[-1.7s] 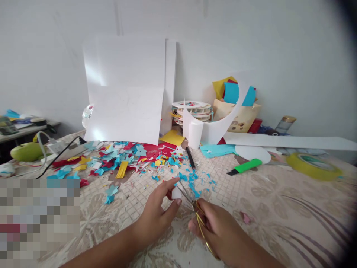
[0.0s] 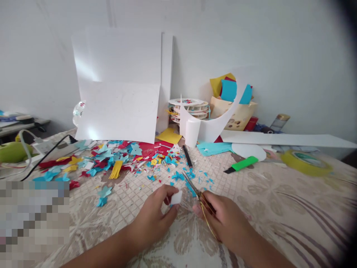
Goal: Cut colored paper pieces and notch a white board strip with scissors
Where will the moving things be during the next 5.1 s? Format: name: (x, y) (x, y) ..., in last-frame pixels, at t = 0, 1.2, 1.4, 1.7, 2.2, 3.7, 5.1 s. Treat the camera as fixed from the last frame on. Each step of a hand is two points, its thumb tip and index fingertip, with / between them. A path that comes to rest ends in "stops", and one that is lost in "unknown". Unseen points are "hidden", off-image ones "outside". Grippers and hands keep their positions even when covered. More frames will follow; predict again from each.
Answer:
gold-handled scissors: (200, 199) (196, 212) (196, 212) (196, 212) (196, 210) (197, 212) (194, 213)
small white board piece: (176, 198) (171, 190) stops
left hand: (175, 205)/(178, 195) (171, 196)/(173, 184) (171, 195)/(173, 184) (171, 197)/(173, 186) (171, 197)/(173, 185) (178, 199)/(168, 194) (170, 195)/(172, 185)
right hand: (196, 206)/(207, 214) (192, 222)/(205, 230) (193, 221)/(206, 229) (192, 221)/(205, 229) (192, 220)/(204, 228) (192, 219)/(206, 232) (189, 227)/(202, 228)

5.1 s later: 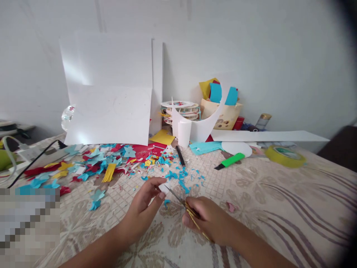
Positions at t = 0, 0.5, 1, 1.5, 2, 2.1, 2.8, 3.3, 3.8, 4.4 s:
left hand: (163, 192)/(165, 183) (164, 196)/(162, 191) (160, 191)/(160, 180) (166, 197)/(164, 188) (166, 199)/(167, 189) (166, 199)/(168, 187) (165, 200)/(170, 182) (164, 199)/(165, 189) (165, 199)/(171, 189) (165, 198)/(168, 187)
right hand: (182, 220)/(193, 221) (182, 218)/(193, 220) (184, 219)/(197, 221) (182, 219)/(194, 222) (181, 225)/(194, 225) (182, 225)/(195, 225) (184, 222)/(198, 225) (185, 220)/(200, 223) (185, 228)/(199, 233) (188, 227)/(190, 233)

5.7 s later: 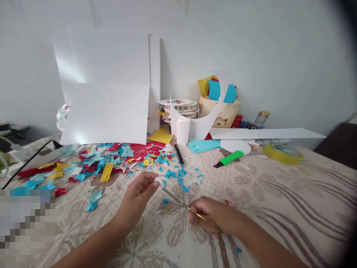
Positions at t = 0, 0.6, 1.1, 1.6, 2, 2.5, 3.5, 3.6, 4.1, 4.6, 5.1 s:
small white board piece: (159, 181) (160, 185) (162, 190) (164, 194) (163, 192) (163, 191) (161, 196) (161, 193) (161, 191) (158, 186) (158, 187)
left hand: (158, 182)/(158, 179) (159, 182)/(161, 177) (165, 195)/(164, 181) (166, 200)/(166, 185) (165, 199)/(162, 184) (164, 197)/(162, 185) (168, 201)/(162, 194) (166, 199)/(162, 190) (161, 192)/(162, 191) (155, 185)/(161, 177) (162, 187)/(160, 184)
right hand: (188, 219)/(203, 230) (190, 212)/(201, 226) (187, 222)/(199, 230) (187, 222)/(195, 231) (188, 225)/(191, 234) (186, 224)/(192, 230) (184, 227)/(191, 230) (184, 219)/(192, 226) (189, 231)/(192, 236) (188, 226)/(189, 231) (188, 231)/(193, 234)

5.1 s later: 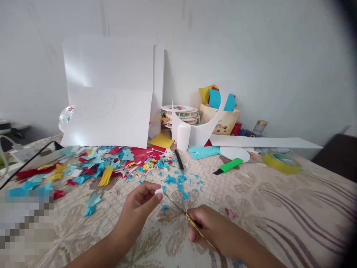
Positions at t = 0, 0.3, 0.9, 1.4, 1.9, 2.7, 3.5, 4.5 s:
small white board piece: (159, 192) (161, 195) (160, 196) (160, 190) (161, 189) (161, 187) (162, 192) (166, 196)
left hand: (164, 193)/(160, 190) (165, 196)/(162, 192) (166, 197)/(162, 194) (161, 192)/(165, 184) (162, 196)/(160, 187) (158, 190)/(160, 182) (158, 195)/(165, 185) (160, 200)/(168, 189)
right hand: (188, 239)/(192, 242) (187, 239)/(192, 242) (185, 234)/(186, 243) (186, 223)/(184, 228) (185, 234)/(188, 238) (188, 226)/(191, 234) (187, 236)/(198, 237) (186, 239)/(191, 242)

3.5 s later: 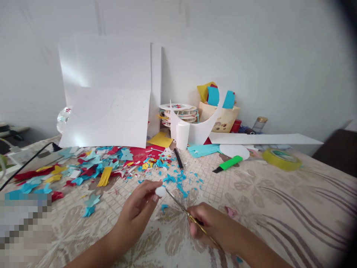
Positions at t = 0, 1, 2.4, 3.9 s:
left hand: (156, 195)/(163, 184) (159, 200)/(166, 189) (158, 199)/(159, 197) (157, 201)/(160, 192)
right hand: (186, 235)/(197, 236) (185, 238)/(190, 241) (186, 232)/(185, 241) (188, 233)/(185, 243)

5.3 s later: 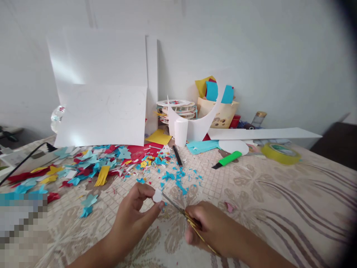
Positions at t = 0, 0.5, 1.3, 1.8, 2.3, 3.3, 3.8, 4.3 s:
right hand: (182, 240)/(197, 237) (185, 239)/(189, 243) (186, 231)/(184, 244) (184, 232)/(188, 238) (183, 240)/(194, 241) (187, 231)/(184, 242) (182, 238)/(199, 238) (182, 242)/(198, 239)

